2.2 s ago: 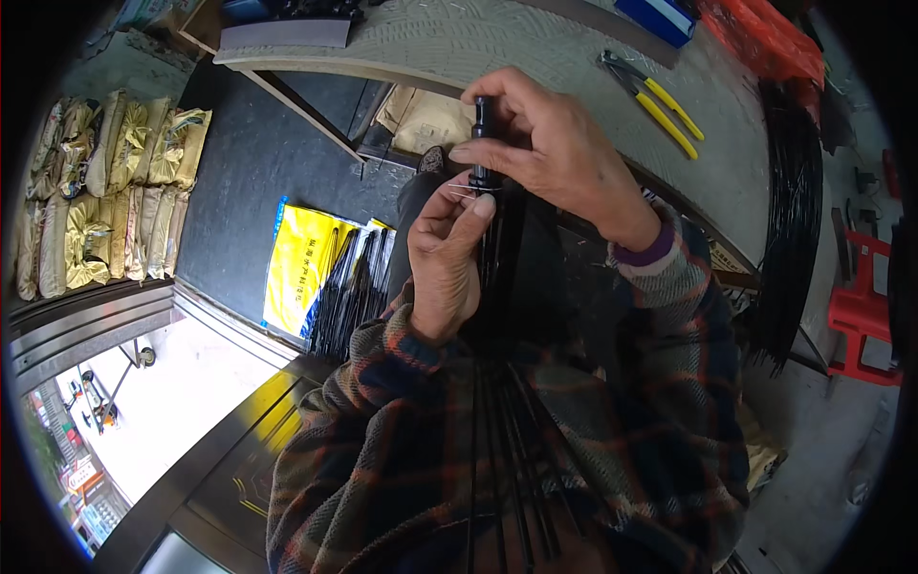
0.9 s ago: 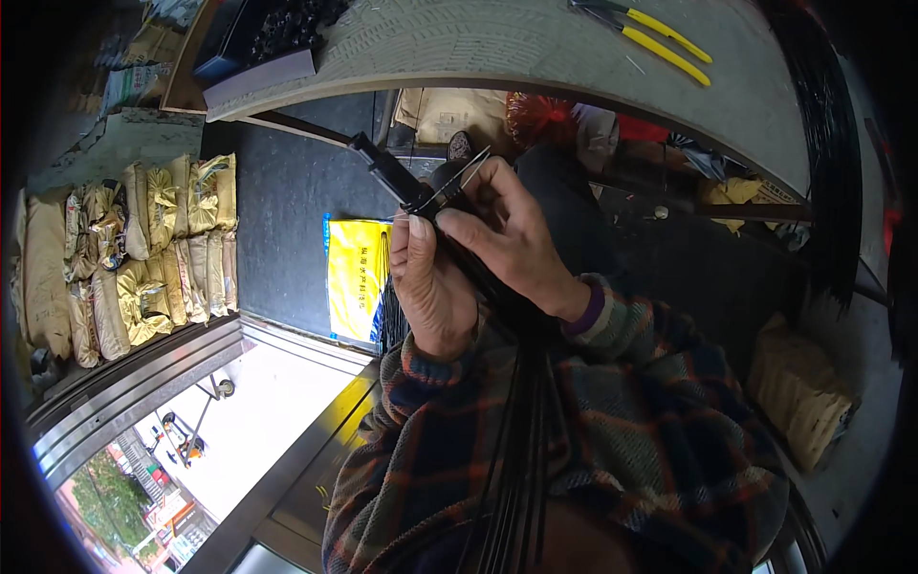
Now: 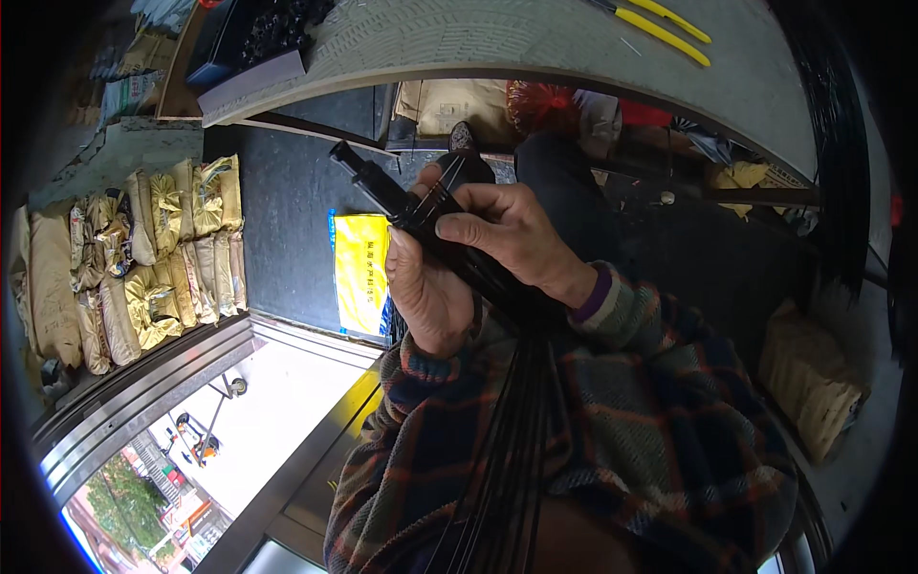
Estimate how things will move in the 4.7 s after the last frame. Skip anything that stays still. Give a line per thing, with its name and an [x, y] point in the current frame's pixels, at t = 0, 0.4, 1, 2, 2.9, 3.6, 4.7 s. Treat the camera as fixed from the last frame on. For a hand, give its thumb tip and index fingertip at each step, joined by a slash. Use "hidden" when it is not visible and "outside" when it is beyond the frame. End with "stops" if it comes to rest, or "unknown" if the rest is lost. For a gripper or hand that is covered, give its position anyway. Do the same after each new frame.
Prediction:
black umbrella rib bundle with runner and wire: [476, 270] [480, 279] [486, 291] [389, 232] [378, 246] [374, 255] [379, 241]
left hand: [388, 234]/[416, 179] [394, 238]/[421, 182] [397, 258]/[418, 194] [347, 217]/[341, 195] [337, 243]/[331, 220] [335, 240]/[322, 224] [331, 240]/[351, 209]
right hand: [440, 231]/[445, 236] [445, 229]/[448, 240] [450, 248]/[430, 246] [391, 215]/[389, 191] [373, 232]/[372, 203] [374, 236]/[372, 199] [387, 247]/[386, 220]

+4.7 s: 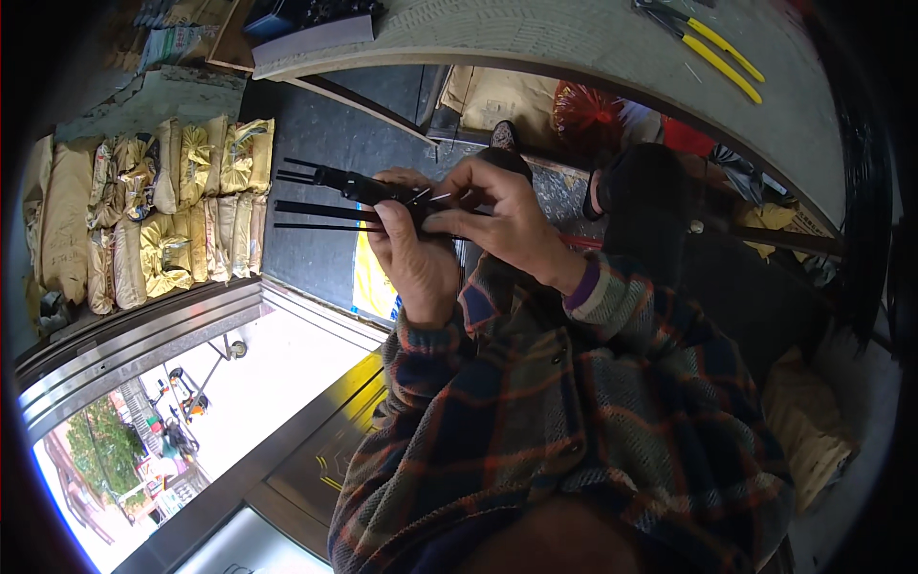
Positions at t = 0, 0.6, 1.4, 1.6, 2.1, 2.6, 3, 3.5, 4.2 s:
black umbrella rib bundle with runner and wire: [425, 218] [416, 225] [423, 233] [420, 233] [427, 219] [500, 176] [494, 217] [495, 226] [516, 299]
yellow-handled cutting pliers: [703, 42] [703, 42] [703, 42] [703, 42] [703, 42] [681, 32] [618, 144] [614, 202] [629, 302]
left hand: [379, 208]/[401, 182] [373, 233]/[390, 186] [378, 248]/[421, 203] [380, 248]/[423, 208] [458, 217]/[445, 193] [527, 178]/[522, 159] [530, 219]/[518, 205] [521, 232]/[505, 204] [557, 332]/[573, 266]
right hand: [430, 226]/[432, 199] [423, 228]/[429, 211] [430, 250]/[438, 199] [430, 247]/[438, 196] [456, 223]/[448, 179] [686, 39]/[702, 32] [637, 150]/[629, 127] [622, 157]/[621, 162] [675, 371]/[631, 282]

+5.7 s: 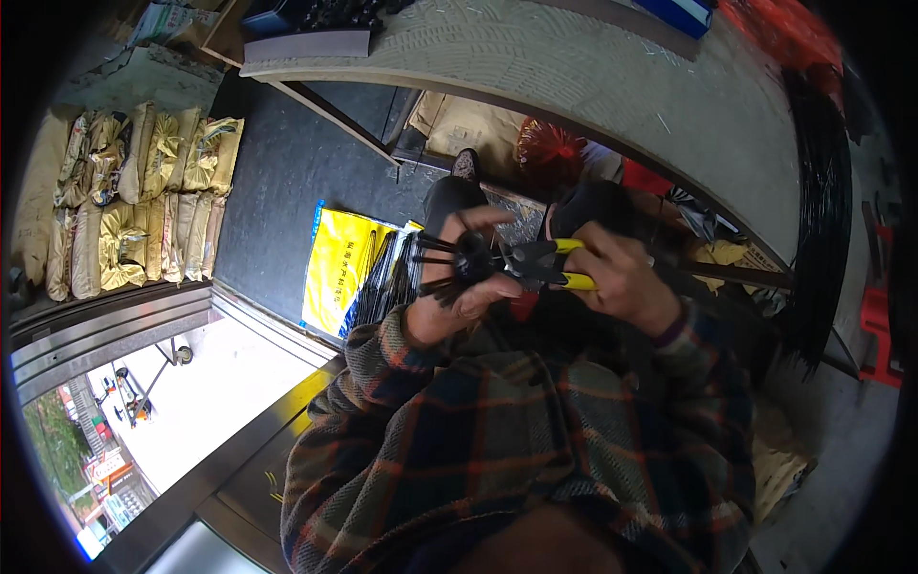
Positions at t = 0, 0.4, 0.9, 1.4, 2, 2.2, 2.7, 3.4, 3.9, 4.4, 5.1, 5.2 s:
black umbrella rib bundle with runner and wire: [470, 261] [422, 268] [428, 268] [434, 251] [414, 251] [420, 244] [427, 275] [424, 252] [429, 225] [409, 210] [397, 199] [410, 201]
yellow-handled cutting pliers: [559, 263] [544, 207] [505, 213] [516, 224] [544, 185] [545, 208] [547, 291] [545, 229] [538, 247] [490, 241] [546, 120] [560, 72]
left hand: [521, 307]/[498, 214] [464, 264]/[430, 178] [468, 261]/[435, 174] [466, 247]/[436, 178] [449, 247]/[415, 161] [460, 244]/[424, 158] [472, 323]/[479, 249] [486, 280]/[475, 227] [385, 245]/[474, 207] [370, 206]/[452, 191] [372, 204]/[437, 186] [369, 201]/[433, 181]
right hand: [568, 287]/[562, 260] [548, 207]/[536, 175] [473, 291]/[472, 214] [481, 250]/[501, 235] [522, 200]/[504, 177] [529, 223]/[519, 203] [575, 350]/[538, 308] [588, 235]/[570, 207] [571, 274]/[561, 248] [507, 273]/[510, 261] [540, 171]/[554, 146] [546, 136]/[564, 119]

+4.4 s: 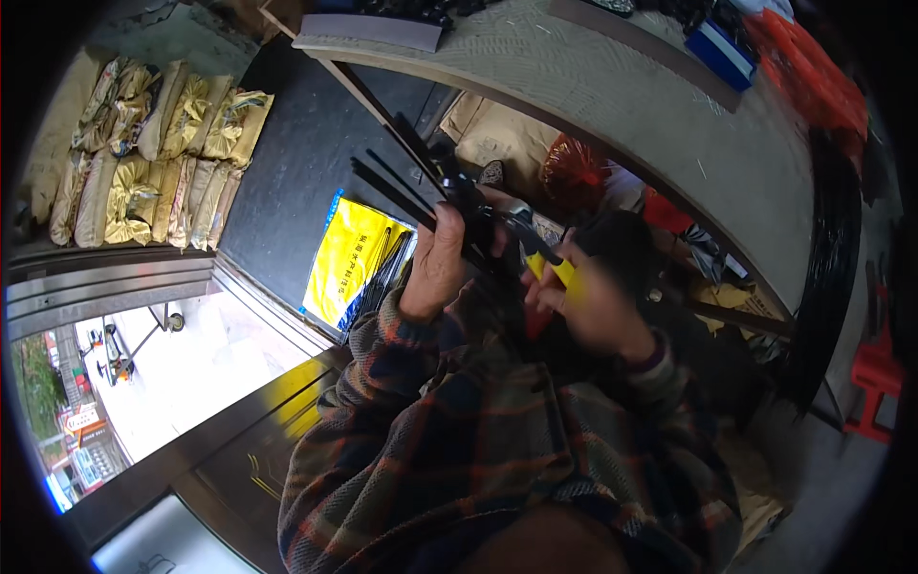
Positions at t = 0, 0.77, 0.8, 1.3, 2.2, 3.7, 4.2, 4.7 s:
black umbrella rib bundle with runner and wire: [466, 215] [448, 202] [460, 207] [498, 216] [508, 249] [465, 261] [507, 257] [494, 263]
yellow-handled cutting pliers: [545, 258] [610, 154] [629, 113] outside [608, 231] [648, 266] [627, 251] [596, 267]
left hand: [437, 204]/[504, 204] [427, 203]/[486, 196] [423, 199]/[482, 190] [490, 213]/[526, 211] [488, 258]/[541, 240] [437, 267]/[501, 238] [497, 269]/[534, 241] [492, 275]/[524, 240]
right hand: [545, 290]/[547, 279] [586, 199]/[601, 177] [596, 167]/[614, 153] [621, 3]/outside [546, 261]/[553, 242] [669, 265]/[658, 250] [646, 241]/[635, 218] [633, 272]/[613, 246]

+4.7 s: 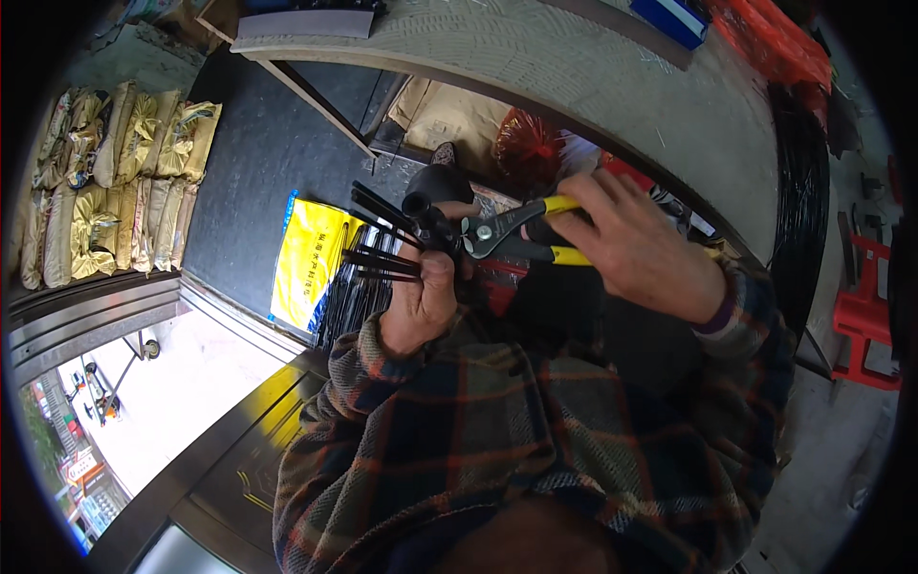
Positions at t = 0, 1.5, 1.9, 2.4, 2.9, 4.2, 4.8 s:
black umbrella rib bundle with runner and wire: [438, 238] [450, 247] [440, 220] [547, 183] [515, 221] [451, 171] [532, 144]
yellow-handled cutting pliers: [545, 230] [567, 241] [617, 77] [638, 78] stops
round black plastic notch cap: hidden hidden hidden hidden hidden outside [538, 92]
left hand: [433, 251]/[470, 212] [445, 269]/[476, 237] [425, 225]/[458, 190] [436, 168]/[473, 184] [523, 230]/[527, 185] [451, 170]/[452, 152] [544, 151]/[529, 120]
right hand: [590, 233]/[566, 208] [584, 268]/[563, 243] [617, 109]/[630, 80] [665, 213]/[641, 137] [500, 237]/[500, 187] outside [549, 87]/[529, 82]

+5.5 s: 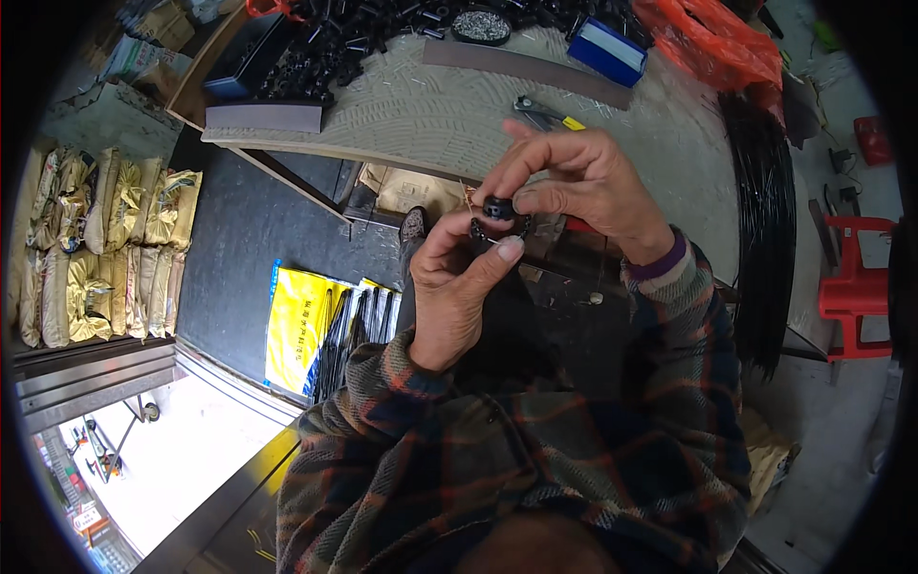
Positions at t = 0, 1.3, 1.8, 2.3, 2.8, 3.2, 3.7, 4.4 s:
black umbrella rib bundle with runner and wire: [505, 251] [462, 294] [437, 312] [440, 312] [445, 309] [422, 339] [442, 357] [422, 336]
round black plastic notch cap: [498, 210] [448, 255] [420, 288] [404, 302] [414, 290] [379, 340] [410, 356] [403, 310]
left hand: [514, 252]/[500, 221] [431, 275]/[427, 240] [401, 309]/[409, 273] [397, 322]/[402, 292] [403, 304]/[394, 266] [389, 348]/[381, 295] [445, 368]/[430, 331] [388, 337]/[436, 308]
right hand: [515, 207]/[510, 193] [465, 293]/[464, 264] [427, 331]/[438, 296] [422, 339]/[428, 293] [428, 310]/[436, 279] [440, 337]/[445, 304] [436, 341]/[422, 327] [564, 141]/[585, 139]

